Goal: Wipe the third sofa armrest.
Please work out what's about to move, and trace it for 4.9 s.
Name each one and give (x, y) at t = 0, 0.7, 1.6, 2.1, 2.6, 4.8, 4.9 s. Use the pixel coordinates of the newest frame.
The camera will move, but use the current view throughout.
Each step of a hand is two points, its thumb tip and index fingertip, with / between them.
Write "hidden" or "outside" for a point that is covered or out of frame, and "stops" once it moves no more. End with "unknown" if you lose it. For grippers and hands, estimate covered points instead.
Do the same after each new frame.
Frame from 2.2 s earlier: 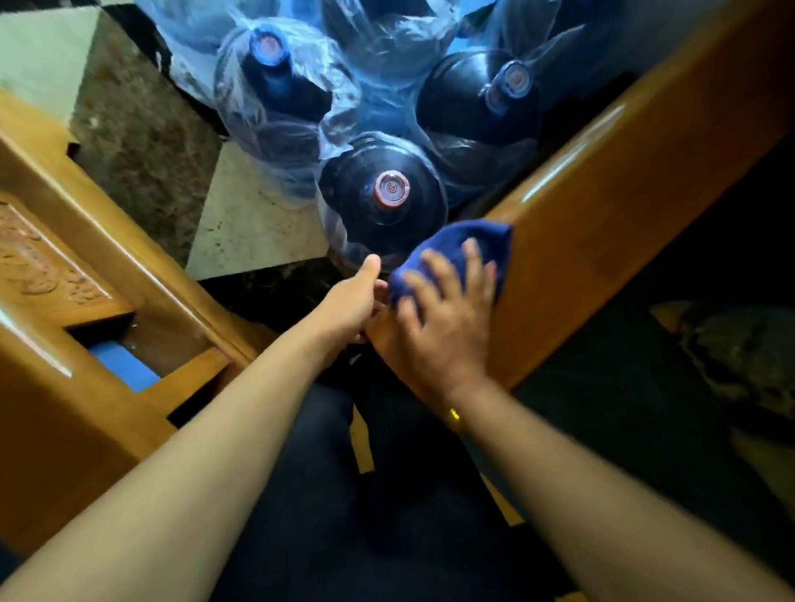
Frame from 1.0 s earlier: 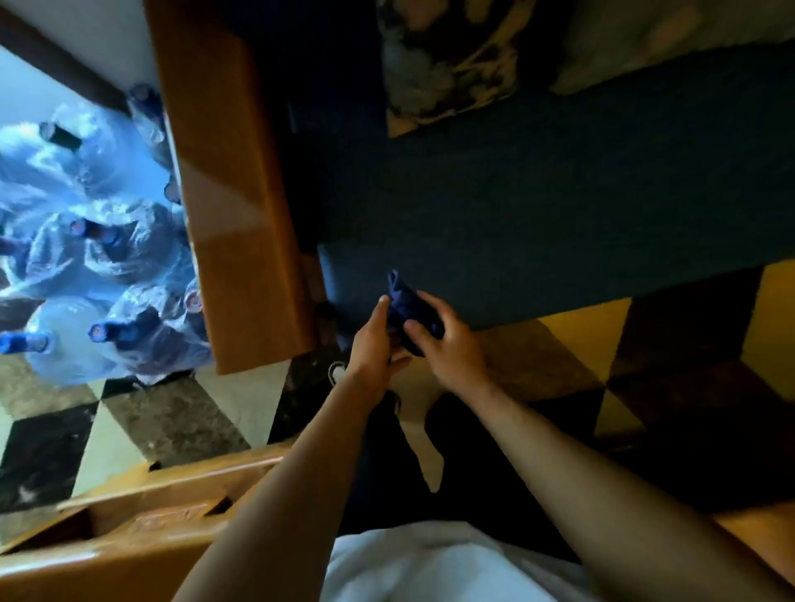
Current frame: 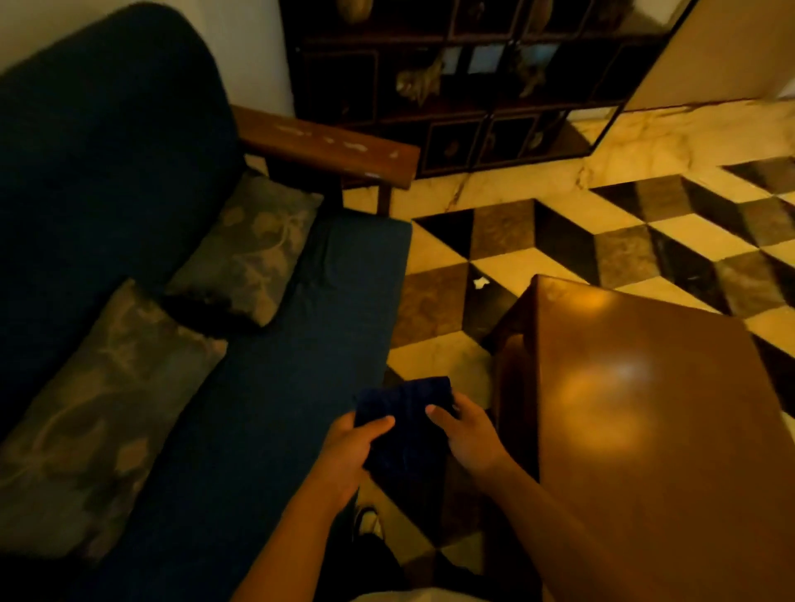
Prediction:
blue cleaning rag: (405, 425) (456, 229) (392, 170) (379, 158) (396, 153) (339, 166) (332, 158)
left hand: (392, 426)/(391, 414) (442, 212)/(438, 215) (377, 182)/(382, 193) (354, 177)/(361, 192) (354, 175)/(362, 182) (322, 198)/(331, 190) (305, 185)/(316, 181)
right hand: (428, 407)/(425, 395) (465, 219)/(464, 213) (388, 168)/(391, 154) (363, 155)/(361, 147) (390, 150)/(385, 156) (355, 177)/(345, 186) (349, 168)/(329, 176)

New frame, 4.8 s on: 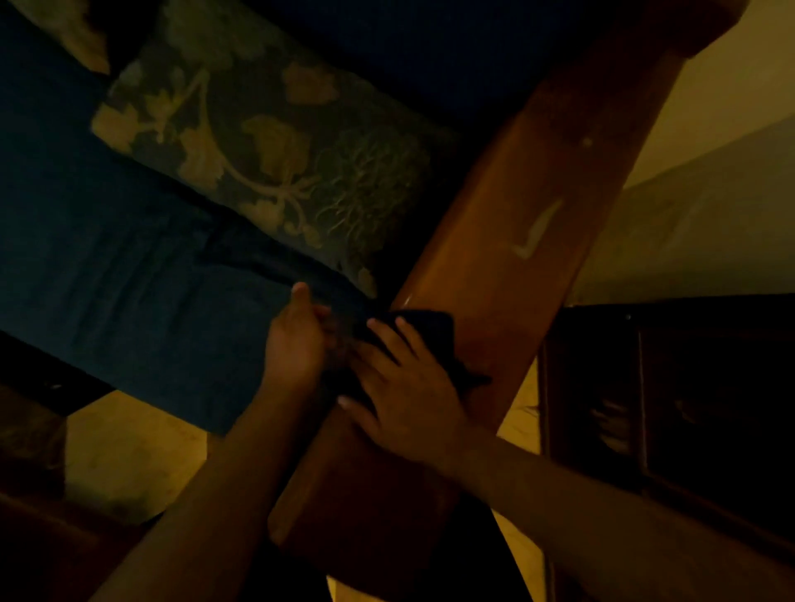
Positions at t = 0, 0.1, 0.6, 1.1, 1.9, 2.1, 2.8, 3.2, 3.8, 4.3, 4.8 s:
blue cleaning rag: (412, 350) (432, 336) (584, 126) (618, 115) (579, 119) (529, 151) (363, 420) (364, 364) (335, 474) (492, 261) (568, 169)
left hand: (296, 280)/(334, 312) (338, 245)/(373, 282) (425, 168)/(434, 220) (461, 133)/(442, 164) (406, 209)/(415, 236) (390, 241)/(405, 267) (278, 464)/(296, 485) (278, 520)/(293, 518) (234, 536)/(264, 524) (355, 402)/(338, 403) (452, 234)/(436, 252)
right hand: (346, 382)/(358, 350) (373, 371)/(377, 316) (580, 101)/(639, 95) (653, 59)/(638, 80) (556, 102)/(589, 88) (491, 174)/(496, 145) (303, 436)/(333, 405) (325, 370)/(355, 359) (292, 505)/(299, 459) (471, 268)/(491, 214) (559, 174)/(571, 129)

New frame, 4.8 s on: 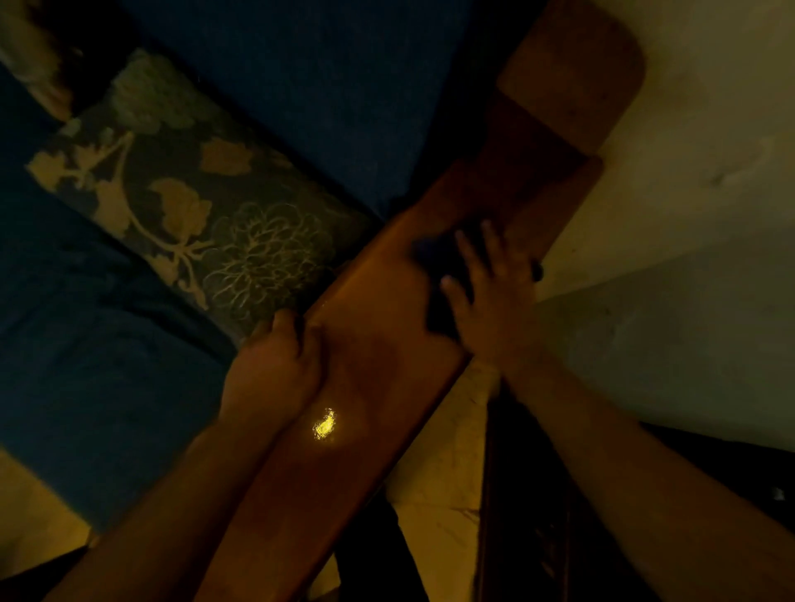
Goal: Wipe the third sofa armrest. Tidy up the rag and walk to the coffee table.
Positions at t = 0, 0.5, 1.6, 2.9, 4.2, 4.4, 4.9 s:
blue cleaning rag: (462, 271) (343, 410) hidden hidden hidden hidden hidden
left hand: (315, 322)/(303, 337) (230, 417)/(232, 410) unknown
right hand: (450, 275)/(469, 233) (307, 442)/(314, 388) unknown

